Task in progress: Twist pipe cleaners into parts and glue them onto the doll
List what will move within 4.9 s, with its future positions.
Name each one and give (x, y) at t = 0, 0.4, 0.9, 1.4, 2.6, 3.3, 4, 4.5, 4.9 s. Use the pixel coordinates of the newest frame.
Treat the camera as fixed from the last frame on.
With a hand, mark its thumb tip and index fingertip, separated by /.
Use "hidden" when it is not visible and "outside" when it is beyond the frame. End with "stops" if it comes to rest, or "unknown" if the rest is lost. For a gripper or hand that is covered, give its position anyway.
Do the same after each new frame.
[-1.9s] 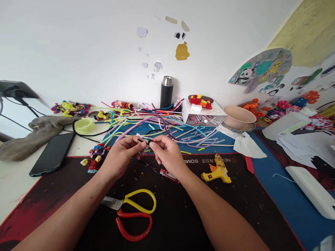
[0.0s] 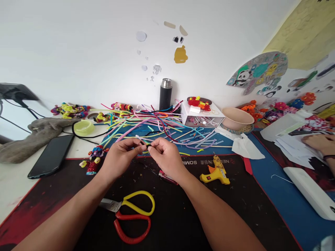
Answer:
short black pipe cleaner coil: (147, 146) (146, 149) (147, 144) (146, 150) (146, 149) (147, 144) (146, 146) (146, 146) (144, 152)
left hand: (148, 147)/(145, 149) (147, 149)/(144, 151) (149, 146)/(144, 149) (148, 150)/(144, 150) (150, 149)/(145, 152) (149, 145)/(145, 148) (149, 146)/(143, 151) (149, 148)/(145, 150) (148, 155)/(141, 156)
right hand: (148, 147)/(151, 149) (147, 153)/(148, 153) (148, 145)/(151, 147) (146, 153)/(148, 155) (147, 151)/(149, 153) (145, 145)/(150, 147) (145, 149)/(147, 150) (146, 149)/(149, 151) (142, 156)/(146, 159)

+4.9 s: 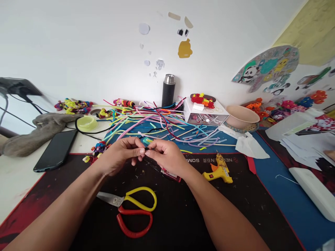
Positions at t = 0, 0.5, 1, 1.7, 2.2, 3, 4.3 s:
short black pipe cleaner coil: (146, 149) (147, 147) (146, 144) (149, 145) (150, 146) hidden (158, 159)
long black pipe cleaner: (154, 131) (154, 131) (154, 131) (154, 131) (154, 131) (154, 131) (148, 134)
left hand: (150, 152)/(143, 152) (151, 147)/(146, 150) (151, 147)/(146, 146) (151, 148)/(149, 145) (150, 148)/(152, 144) (154, 157)/(157, 157) (126, 128)/(127, 127)
right hand: (144, 152)/(149, 156) (146, 149)/(149, 152) (146, 146)/(148, 148) (149, 141)/(153, 146) (150, 141)/(154, 147) (157, 134)/(156, 140) (169, 125)/(167, 131)

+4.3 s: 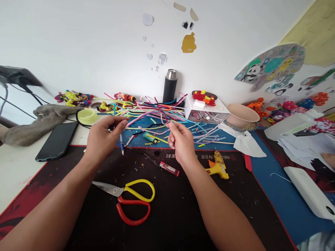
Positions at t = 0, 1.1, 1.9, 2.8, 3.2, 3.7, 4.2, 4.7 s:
long black pipe cleaner: (148, 129) (150, 116) (134, 94) (145, 119) (145, 129) (132, 127) stops
left hand: (127, 121)/(127, 121) (146, 111)/(144, 110) (136, 96)/(136, 96) (143, 118)/(147, 119) (166, 139)/(162, 133) (154, 131)/(152, 128) stops
right hand: (169, 121)/(167, 127) (170, 120)/(167, 126) (162, 125)/(161, 131) (170, 120)/(170, 129) (171, 119)/(174, 132) (157, 127)/(157, 133) (159, 127)/(159, 130) (161, 126)/(161, 128)

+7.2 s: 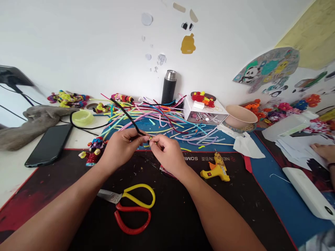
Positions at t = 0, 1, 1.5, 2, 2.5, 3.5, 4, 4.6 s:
long black pipe cleaner: (130, 118) (136, 117) (137, 112) (125, 125) (140, 117) (134, 126) (137, 117) (129, 127)
right hand: (151, 142)/(150, 146) (153, 138)/(153, 143) (149, 141)/(150, 143) (154, 135)/(156, 138) (150, 144)/(151, 148) (153, 136)/(155, 140) (151, 141)/(151, 142) (155, 133)/(156, 137)

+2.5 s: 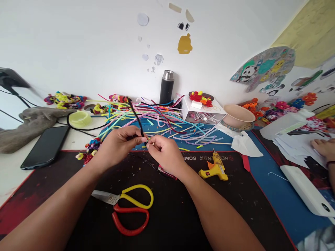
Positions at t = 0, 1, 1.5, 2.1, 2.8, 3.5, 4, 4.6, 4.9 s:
long black pipe cleaner: (137, 117) (131, 126) (134, 118) (126, 128) (128, 126) (131, 120) (129, 122) (124, 129) (125, 128)
left hand: (150, 138)/(144, 143) (150, 137)/(146, 141) (151, 136)/(144, 140) (153, 138)/(149, 137) (152, 138)/(147, 141) (151, 136)/(144, 140) (151, 136)/(146, 138) (148, 134)/(144, 132) (140, 128)/(135, 127)
right hand: (147, 145)/(148, 148) (150, 137)/(152, 140) (148, 141)/(149, 142) (153, 133)/(153, 137) (151, 135)/(153, 139) (148, 138)/(150, 140) (149, 136)/(153, 139) stops

